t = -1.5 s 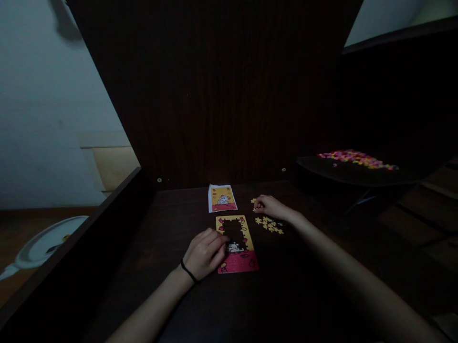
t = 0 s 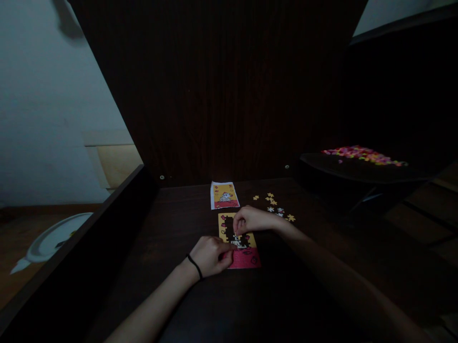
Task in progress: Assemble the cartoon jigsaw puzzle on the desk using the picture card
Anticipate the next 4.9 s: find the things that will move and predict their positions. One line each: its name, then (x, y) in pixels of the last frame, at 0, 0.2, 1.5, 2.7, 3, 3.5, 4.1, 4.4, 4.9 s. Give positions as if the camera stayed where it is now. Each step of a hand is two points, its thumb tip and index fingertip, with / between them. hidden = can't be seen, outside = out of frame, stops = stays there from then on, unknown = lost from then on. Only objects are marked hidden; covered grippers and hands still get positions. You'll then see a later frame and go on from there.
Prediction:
yellow jigsaw piece: (237, 236) (236, 237) (235, 237) (242, 227) (242, 225) (243, 223) (237, 227) (230, 237) (229, 237)
left hand: (230, 254)/(237, 253) (229, 254)/(238, 252) (229, 254)/(238, 252) (228, 250)/(235, 249) (227, 248)/(230, 251) (226, 247)/(229, 251) (221, 245)/(220, 252) (219, 242)/(217, 249) (219, 241)/(217, 248)
right hand: (237, 236)/(235, 236) (237, 236)/(235, 237) (237, 235)/(234, 237) (243, 224)/(239, 226) (244, 222)/(241, 222) (245, 219)/(239, 219) (238, 225)/(236, 227) (232, 233)/(229, 234) (232, 234)/(229, 236)

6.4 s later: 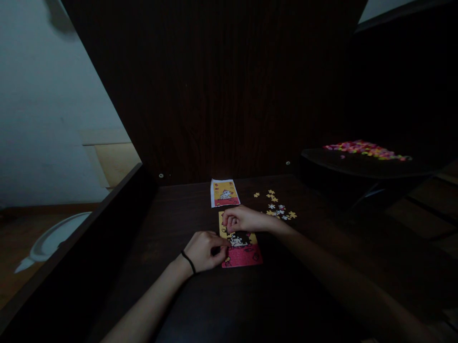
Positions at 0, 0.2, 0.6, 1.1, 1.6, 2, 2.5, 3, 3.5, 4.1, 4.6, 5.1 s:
left hand: (225, 249)/(232, 251) (225, 249)/(232, 251) (224, 249)/(233, 250) (224, 249)/(233, 251) (224, 249)/(233, 251) (224, 249)/(232, 251) (224, 247)/(232, 249) (223, 241)/(228, 243) (223, 243)/(229, 244) (223, 242)/(230, 241) stops
right hand: (228, 233)/(225, 228) (227, 234)/(224, 230) (228, 236)/(225, 232) (229, 232)/(225, 231) (230, 231)/(224, 231) (232, 231)/(225, 231) (231, 230)/(225, 229) (233, 231)/(231, 233) (232, 233)/(231, 235) (237, 221)/(234, 223) (283, 207)/(279, 206) (278, 219)/(279, 214)

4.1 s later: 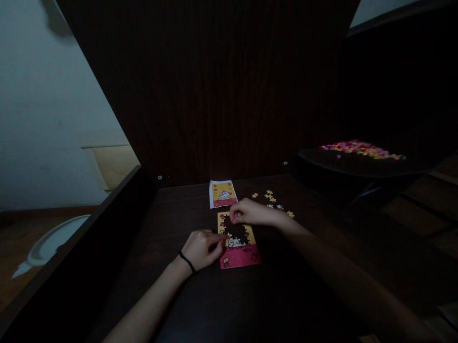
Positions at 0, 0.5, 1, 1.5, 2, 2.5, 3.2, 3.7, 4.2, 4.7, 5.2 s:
white jigsaw piece: hidden hidden hidden hidden (266, 210) (266, 210) (241, 227) (236, 236) stops
left hand: (222, 242)/(229, 241) (222, 241)/(228, 240) (222, 241)/(227, 241) (222, 241)/(227, 241) (222, 240)/(227, 240) (223, 241)/(228, 241) (226, 253)/(237, 246) stops
right hand: (235, 222)/(233, 224) (281, 207)/(278, 206) (276, 219)/(278, 214) (274, 214)/(269, 210) (271, 213)/(268, 210) (272, 213)/(268, 209) (244, 226)/(243, 226) (238, 234)/(236, 236) stops

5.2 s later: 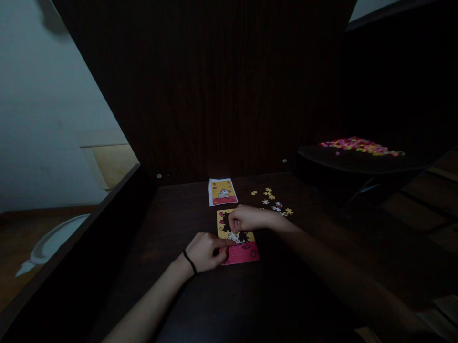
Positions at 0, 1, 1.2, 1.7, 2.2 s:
white jigsaw piece: (233, 234) (233, 219) (234, 220) (262, 207) (266, 201)
right hand: (238, 231)/(235, 234) (234, 216)/(230, 222) (235, 217)/(232, 223) (266, 202)/(258, 204) (272, 203)/(266, 201)

